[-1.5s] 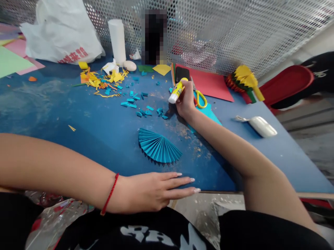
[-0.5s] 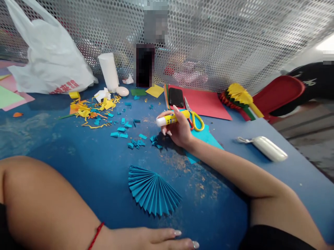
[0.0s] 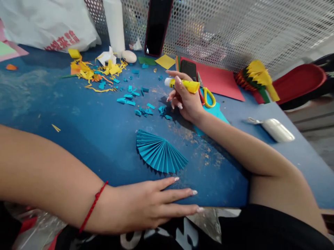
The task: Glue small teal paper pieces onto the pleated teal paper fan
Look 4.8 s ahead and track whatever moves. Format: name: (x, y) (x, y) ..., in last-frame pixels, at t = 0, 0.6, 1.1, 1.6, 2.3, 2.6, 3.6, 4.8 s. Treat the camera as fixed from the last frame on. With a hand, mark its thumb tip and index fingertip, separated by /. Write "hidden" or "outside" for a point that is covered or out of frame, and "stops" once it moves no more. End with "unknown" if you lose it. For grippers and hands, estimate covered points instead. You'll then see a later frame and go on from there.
yellow glue stick: (183, 85) (180, 90) (181, 90) (180, 90) (178, 88) (180, 88) (180, 94) (169, 106)
left hand: (164, 215)/(179, 219) (161, 219)/(164, 223) (156, 221)/(162, 225) (155, 222)/(163, 226) (158, 220)/(163, 224) (160, 220)/(164, 224) (162, 219)/(164, 223) (157, 220)/(163, 222)
right hand: (170, 75)/(166, 80) (161, 81)/(159, 86) (160, 84)/(159, 86) (161, 85)/(159, 86) (159, 91)/(163, 82) (160, 92)/(163, 85) (160, 97)/(161, 94) (153, 115)/(150, 102)

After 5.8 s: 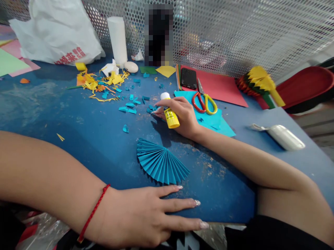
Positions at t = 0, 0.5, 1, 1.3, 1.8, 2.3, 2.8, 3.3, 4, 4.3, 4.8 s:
yellow glue stick: (170, 112) (147, 130) (146, 125) (137, 116) (143, 115) (151, 111) (168, 103) (172, 101) (174, 97) stops
small teal paper piece: (126, 129) (126, 129) (126, 129) (126, 129) (124, 130) hidden hidden hidden (142, 102) (142, 102) (141, 106)
left hand: (161, 233)/(166, 237) (159, 233)/(166, 236) (159, 231)/(167, 235) (162, 231)/(167, 235) (162, 229)/(168, 231) (172, 229)/(179, 223) (140, 95)/(130, 111) (154, 90)/(144, 119) (154, 87)/(142, 114) (153, 86)/(141, 115) (156, 89)/(141, 114)
right hand: (155, 114)/(151, 108) (139, 148)/(122, 127) (138, 143)/(125, 122) (125, 133)/(121, 117) (124, 130)/(125, 114) (130, 127)/(133, 109) (137, 112)/(150, 94) (140, 108)/(155, 91) (142, 104)/(158, 86) stops

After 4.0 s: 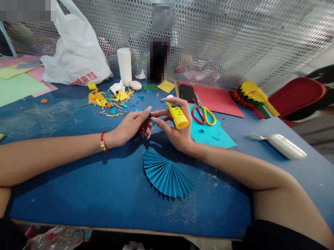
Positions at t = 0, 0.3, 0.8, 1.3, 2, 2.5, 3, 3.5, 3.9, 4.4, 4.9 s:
yellow glue stick: (177, 113) (177, 113) (177, 113) (175, 113) (176, 113) (178, 112) (179, 112) (179, 113) (180, 114) (170, 120) (161, 123)
small teal paper piece: (149, 118) (149, 118) (149, 121) (149, 122) hidden hidden (158, 143) (156, 137) (154, 139) (152, 139) hidden
left hand: (160, 106)/(148, 128) (160, 105)/(147, 128) (162, 108)/(147, 128) (162, 111)/(153, 126) (163, 113)/(149, 125) (165, 115)/(147, 128) (167, 144)/(150, 141) (158, 139)/(154, 134) (152, 139)/(151, 130) (152, 139)/(152, 122) (150, 137)/(154, 118)
right hand: (150, 120)/(162, 103) (150, 120)/(162, 103) (149, 121)/(162, 103) (149, 123)/(161, 104) (149, 122)/(162, 102) (159, 112)/(165, 101) (161, 109)/(165, 101) unknown

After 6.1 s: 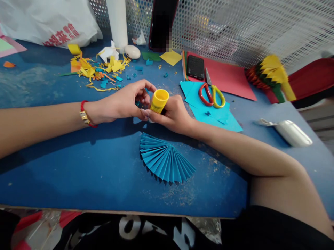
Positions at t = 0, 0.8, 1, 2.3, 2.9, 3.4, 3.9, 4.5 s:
yellow glue stick: (158, 103) (155, 103) (156, 103) (156, 104) (155, 105) (165, 98) (156, 103) (157, 103)
right hand: (138, 113)/(152, 114) (137, 112)/(152, 114) (139, 112)/(151, 113) (135, 116)/(150, 116) (135, 114)/(152, 115) (146, 103)/(157, 111) (135, 113)/(151, 115) (136, 113)/(151, 115)

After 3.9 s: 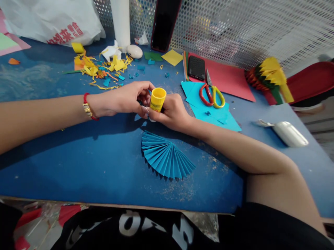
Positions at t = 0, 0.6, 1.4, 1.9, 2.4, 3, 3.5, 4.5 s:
yellow glue stick: (157, 102) (159, 102) (159, 101) (186, 88) (174, 97) (162, 105) (170, 102) (177, 87)
small teal paper piece: (150, 118) (150, 118) (150, 118) (150, 118) (150, 118) hidden hidden (151, 105)
left hand: (148, 117)/(155, 98) (147, 117)/(154, 98) (146, 117)/(155, 97) (149, 114)/(157, 100) (146, 120)/(146, 114) (144, 104)/(143, 101) (139, 107)/(142, 103) (147, 104)/(146, 115)
right hand: (136, 112)/(152, 114) (138, 111)/(152, 113) (140, 110)/(155, 112) (170, 83)/(170, 102) unknown

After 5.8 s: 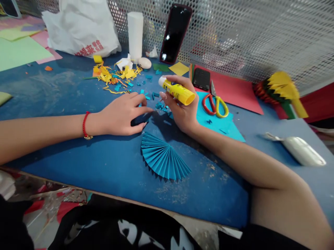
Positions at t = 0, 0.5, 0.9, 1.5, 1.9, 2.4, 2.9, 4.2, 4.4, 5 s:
yellow glue stick: (177, 92) (174, 95) (164, 100) (152, 109) (157, 110) (168, 95) (170, 93) (167, 94) (167, 95) (165, 97)
left hand: (145, 122)/(152, 113) (146, 122)/(143, 126) (142, 128)/(146, 131) (142, 127)/(132, 130) (145, 128)/(138, 130) (146, 126)/(140, 125) (144, 124)/(142, 124) (144, 121)/(142, 121) stops
right hand: (160, 97)/(162, 80) (157, 99)/(155, 88) (148, 112)/(147, 109) (139, 120)/(141, 115) (141, 117)/(146, 112) (149, 104)/(154, 106) (149, 97)/(153, 101) (149, 100)/(149, 98) (148, 103)/(148, 99) (149, 106)/(147, 104)

